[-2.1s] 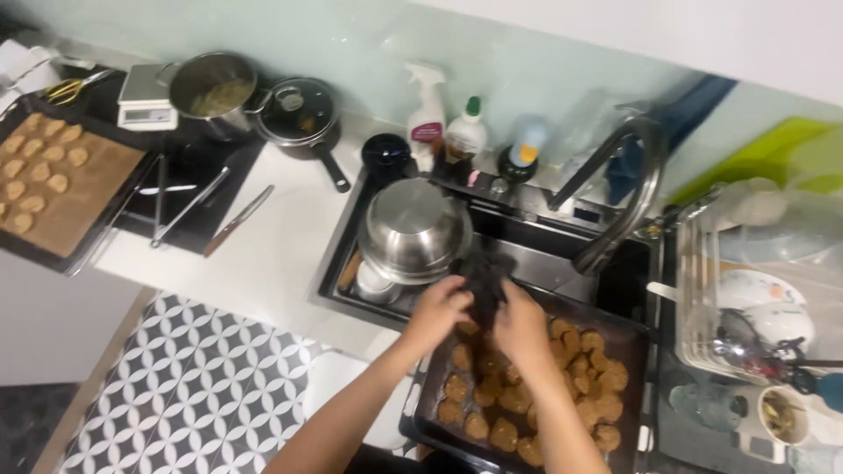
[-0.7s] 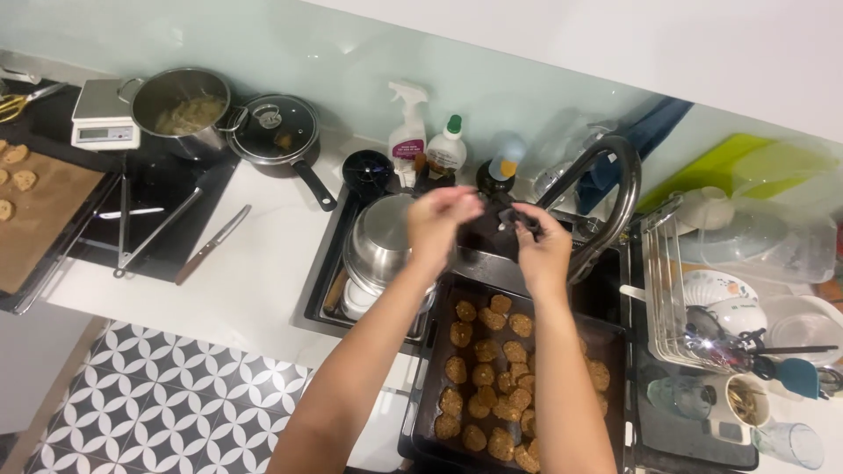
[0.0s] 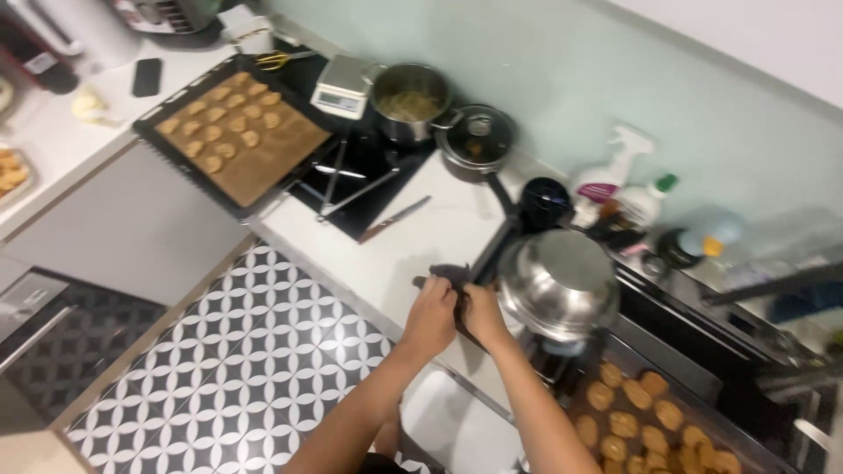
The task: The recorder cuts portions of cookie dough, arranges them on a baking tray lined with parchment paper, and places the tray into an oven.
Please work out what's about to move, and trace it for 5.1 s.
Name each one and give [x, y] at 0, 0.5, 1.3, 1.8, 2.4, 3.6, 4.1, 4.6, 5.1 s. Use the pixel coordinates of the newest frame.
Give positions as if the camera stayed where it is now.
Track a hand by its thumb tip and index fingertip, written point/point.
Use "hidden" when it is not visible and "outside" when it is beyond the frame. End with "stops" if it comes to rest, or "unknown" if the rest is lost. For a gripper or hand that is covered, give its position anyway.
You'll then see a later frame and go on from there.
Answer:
dark grey cloth: [450, 283] [434, 287] [429, 282] [429, 282] [429, 282] [660, 282] [762, 314] [718, 256] [383, 232]
left hand: [446, 313]/[455, 299] [414, 306]/[418, 292] [199, 165]/[184, 150] [202, 152]/[192, 133] [187, 133]/[189, 129] [592, 218]/[596, 200] [610, 246]/[607, 236] [618, 256]/[628, 215] [346, 152]/[358, 169]
right hand: [467, 300]/[461, 290] [433, 303]/[430, 283] [240, 162]/[237, 149] [210, 143]/[204, 124] [300, 215]/[308, 225] [683, 223]/[681, 239] outside [758, 157]/[767, 171] [404, 199]/[411, 200]

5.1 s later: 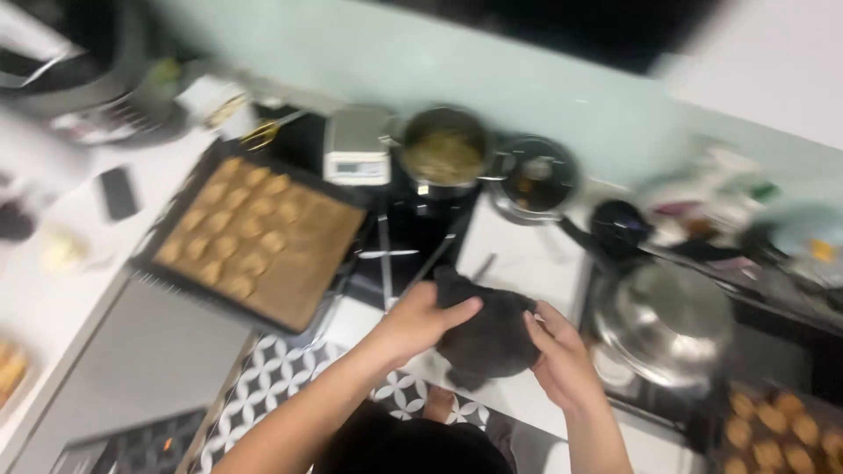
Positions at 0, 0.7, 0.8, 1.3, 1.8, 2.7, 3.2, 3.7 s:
dark grey cloth: [485, 332] [282, 388] [295, 382] [336, 316] [348, 296] [349, 297] [339, 293] [340, 299]
black baking tray with parchment and raw cookie dough: [256, 240] [256, 240] [256, 240] [268, 240] stops
left hand: [477, 304]/[478, 304] [185, 403]/[168, 397] [186, 385]/[180, 372] [268, 343]/[257, 335] [277, 354]/[265, 333] [267, 360]/[262, 344] [237, 362]/[232, 342] [224, 372]/[219, 346]
right hand: [532, 317]/[523, 301] [280, 366]/[275, 358] [280, 347]/[271, 340] [315, 275]/[343, 262] [295, 299]/[322, 324] [301, 303]/[329, 312] [300, 303]/[307, 301] [305, 308]/[311, 305]

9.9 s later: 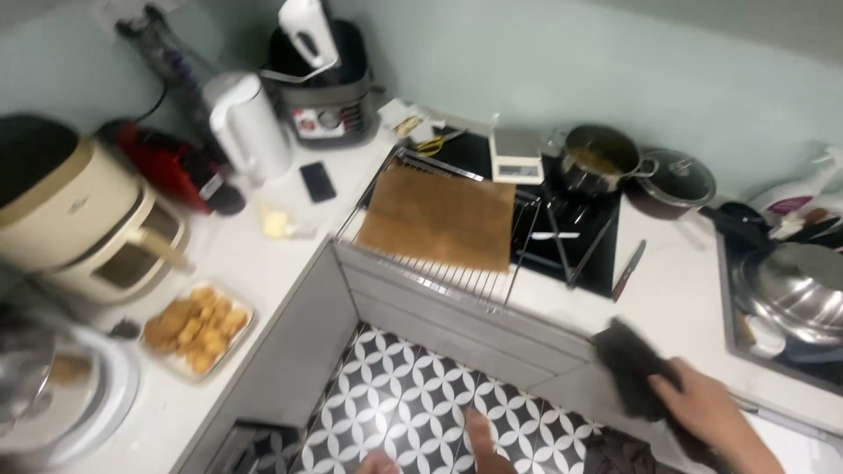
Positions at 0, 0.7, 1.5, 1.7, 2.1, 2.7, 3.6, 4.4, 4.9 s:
dark grey cloth: [637, 371] [673, 302] [673, 302] [673, 302] [673, 302] [673, 302] [673, 302] [673, 302] [688, 295]
small white tub of chocolate chips: [410, 125] [410, 125] [410, 125] [410, 125] [410, 125] [410, 125] [410, 125] [401, 106] [429, 97]
small baked cookie: hidden [397, 140] [389, 152] [387, 155] [384, 138] [216, 261] hidden hidden hidden
right hand: [652, 383]/[665, 368] [498, 248]/[499, 233] [445, 245]/[456, 216] [444, 248]/[458, 219] [437, 243]/[446, 211] [435, 244]/[435, 213] [422, 235]/[433, 200] [489, 247]/[508, 227] [648, 313]/[674, 310]

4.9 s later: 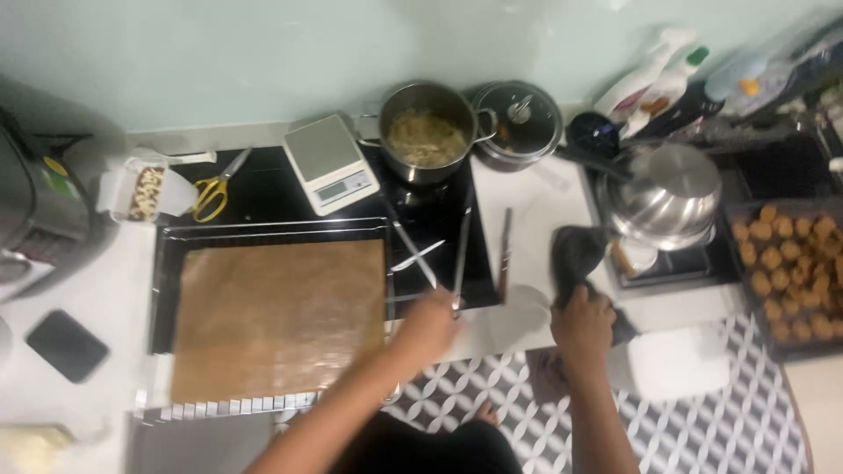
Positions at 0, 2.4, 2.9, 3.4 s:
right hand: [549, 307]/[571, 294] outside outside outside

